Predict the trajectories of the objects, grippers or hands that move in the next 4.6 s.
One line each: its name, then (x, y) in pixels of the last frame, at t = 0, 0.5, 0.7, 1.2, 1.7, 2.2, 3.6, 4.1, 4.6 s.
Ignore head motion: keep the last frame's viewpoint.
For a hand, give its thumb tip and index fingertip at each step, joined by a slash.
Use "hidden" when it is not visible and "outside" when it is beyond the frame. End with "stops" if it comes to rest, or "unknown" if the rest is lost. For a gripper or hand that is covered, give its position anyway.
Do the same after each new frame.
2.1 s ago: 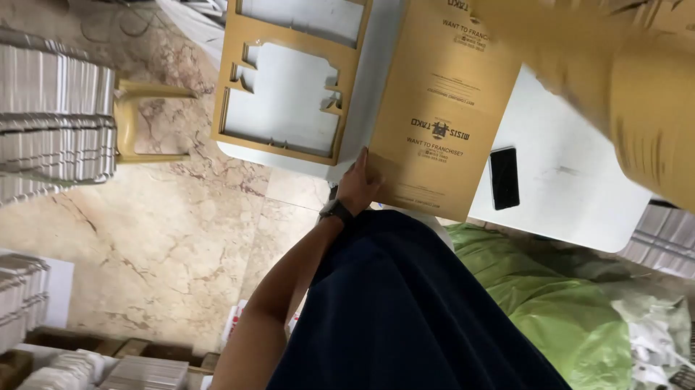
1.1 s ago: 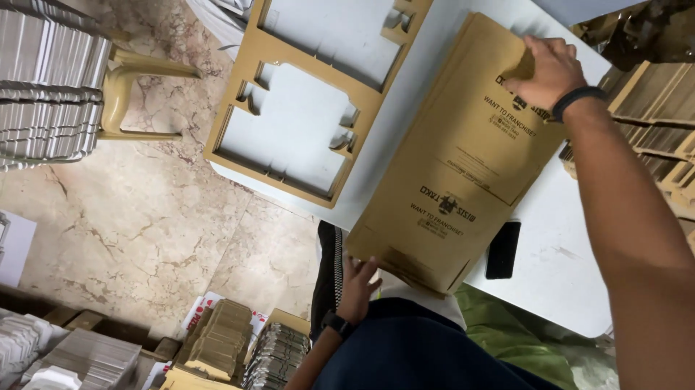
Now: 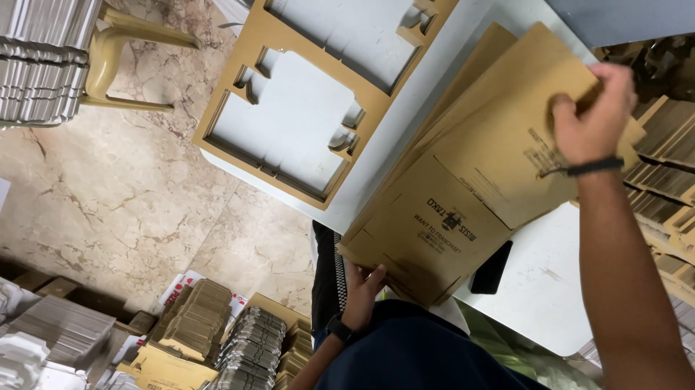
bunch of printed brown cardboard sheets: (483, 173) (469, 175) (476, 178) (480, 170) (478, 166) (480, 166) (484, 168) (497, 196) (484, 185)
left hand: (382, 266)/(361, 242) (382, 266)/(363, 243) (382, 264)/(360, 241) (376, 254)/(358, 242) (385, 250)/(365, 238) (383, 252)/(370, 243) (372, 214)/(355, 204) (375, 264)/(367, 263) (350, 269)/(317, 265)
right hand: (561, 97)/(587, 72) (525, 75)/(552, 61) (550, 98)/(589, 81) (548, 125)/(590, 114) (528, 71)/(559, 61) (542, 122)/(586, 117) unknown

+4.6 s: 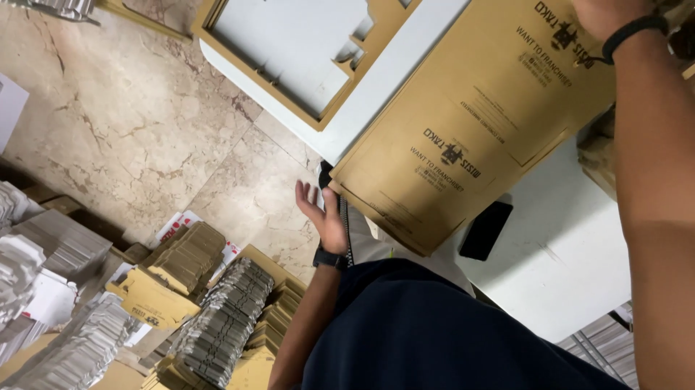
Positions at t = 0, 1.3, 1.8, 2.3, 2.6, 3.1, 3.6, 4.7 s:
stack of printed brown cardboard sheets: hidden (378, 192) (336, 208) (339, 206) (342, 203) (337, 209) (357, 271) (501, 153)
left hand: (327, 187)/(296, 183) (287, 223)/(289, 215) (249, 215)/(263, 209) (250, 214)/(262, 206) (250, 211)/(261, 205) (236, 220)/(248, 213) (240, 237)/(249, 235) (638, 78)/(646, 24)
right hand: outside (450, 119)/(476, 123) (377, 181)/(402, 173) (390, 171)/(419, 164) (405, 163)/(427, 159) (411, 166)/(428, 163) (469, 264)/(454, 251) (436, 252)/(430, 233)

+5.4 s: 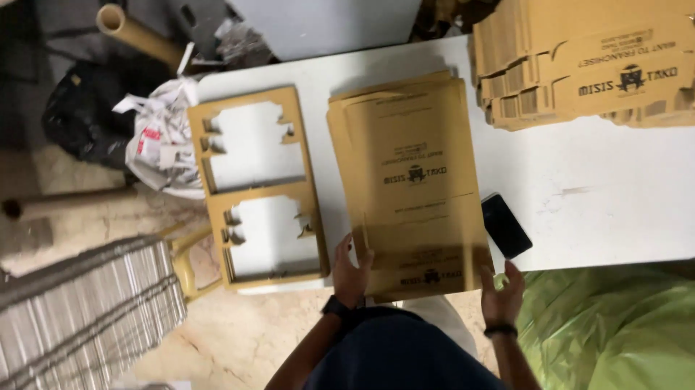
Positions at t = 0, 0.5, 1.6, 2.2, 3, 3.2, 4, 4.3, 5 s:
bunch of printed brown cardboard sheets: hidden hidden hidden hidden hidden hidden (418, 210) (419, 209) (416, 188)
stack of printed brown cardboard sheets: (410, 190) (419, 201) (414, 200) (416, 201) (413, 218) (410, 216) hidden hidden (426, 266)
left hand: (369, 252)/(349, 235) (382, 265)/(355, 247) (386, 260)/(358, 243) (383, 262)/(355, 251) (395, 308)/(365, 278) (386, 307)/(368, 283) (393, 295)/(383, 280) (390, 291)/(384, 282) (380, 222)/(365, 196)
right hand: (486, 268)/(509, 261) (469, 254)/(493, 236) (480, 240)/(492, 232) (481, 249)/(493, 232) (475, 292)/(493, 253) (477, 295)/(475, 259) (507, 251)/(503, 246) (488, 236)/(482, 219) (481, 193)/(487, 185)

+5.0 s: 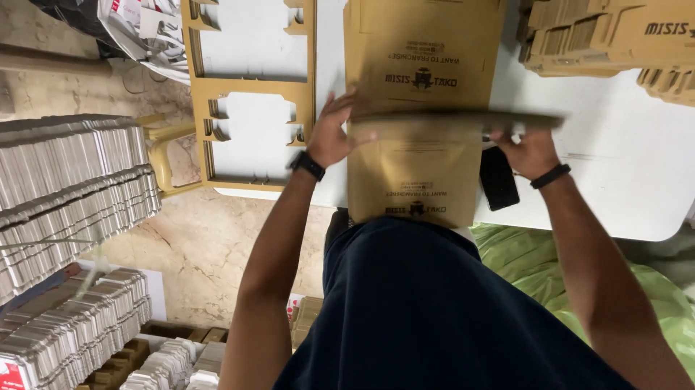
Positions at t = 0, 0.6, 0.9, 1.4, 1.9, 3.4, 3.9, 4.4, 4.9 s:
bunch of printed brown cardboard sheets: (426, 108) (426, 98) (423, 116) (426, 118) (425, 105) (357, 123) (363, 111) (391, 110) (406, 92)
left hand: (379, 135)/(370, 103) (380, 119)/(371, 107) (374, 158)/(371, 136) (372, 153)/(373, 140) (372, 143)/(368, 140) (292, 142)/(292, 134) (290, 142)/(297, 133) (346, 136)/(338, 129) (356, 107)/(332, 81)
right hand: (491, 130)/(499, 123) (481, 100)/(481, 113) (472, 167)/(479, 153) (473, 153)/(471, 135) (475, 149)/(465, 138) (456, 171)/(483, 150) (466, 165)/(484, 154) (493, 149)/(481, 148) (456, 111)/(490, 84)

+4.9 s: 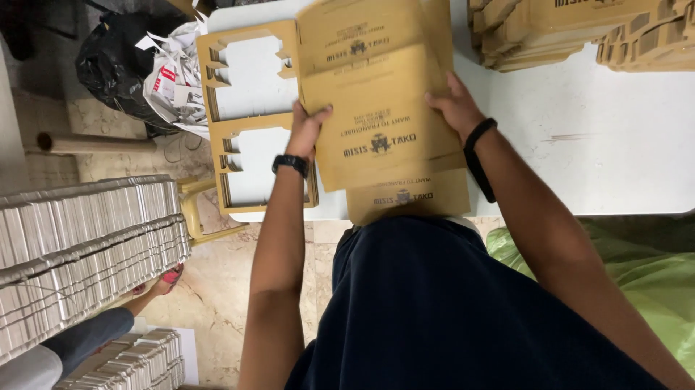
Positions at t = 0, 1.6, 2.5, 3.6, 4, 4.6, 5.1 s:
bunch of printed brown cardboard sheets: (371, 87) (348, 6) hidden hidden hidden hidden hidden
stack of printed brown cardboard sheets: (410, 195) (410, 195) (393, 129) (397, 141) (395, 128) (396, 142) (394, 141)
left hand: (332, 105)/(312, 91) outside (357, 168)/(353, 166) (355, 166)/(355, 176) (351, 177)/(351, 173) (362, 211)/(354, 215) (368, 214)/(360, 211)
right hand: (414, 91)/(443, 69) (438, 9)/outside (455, 142)/(459, 139) (457, 155)/(453, 150) (455, 149)/(453, 141) (445, 173)/(432, 166) (376, 217)/(386, 225)

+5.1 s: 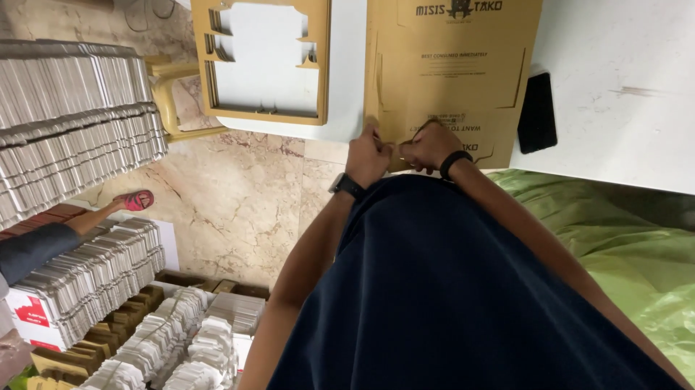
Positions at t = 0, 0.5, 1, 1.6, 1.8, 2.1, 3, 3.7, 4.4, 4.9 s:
stack of printed brown cardboard sheets: (451, 60) (449, 59) (452, 58) (450, 58) (451, 52) (454, 53) (452, 53) (455, 44) (452, 45) (453, 51)
left hand: (390, 147)/(381, 141) (394, 139)/(385, 147) (397, 136)/(388, 145) (399, 137)/(385, 142) (397, 123)/(377, 133) (388, 111)/(381, 125) (391, 111)/(383, 126) (491, 104)/(483, 42) (495, 130)/(485, 62) (490, 132)/(488, 62)
right hand: (403, 154)/(412, 164) (393, 131)/(408, 151) (396, 130)/(409, 149) (396, 124)/(410, 147) (387, 126)/(412, 140) (382, 121)/(409, 147) (450, 126)/(453, 132) (501, 136)/(500, 147) (496, 136)/(493, 141) (493, 137)/(500, 133)

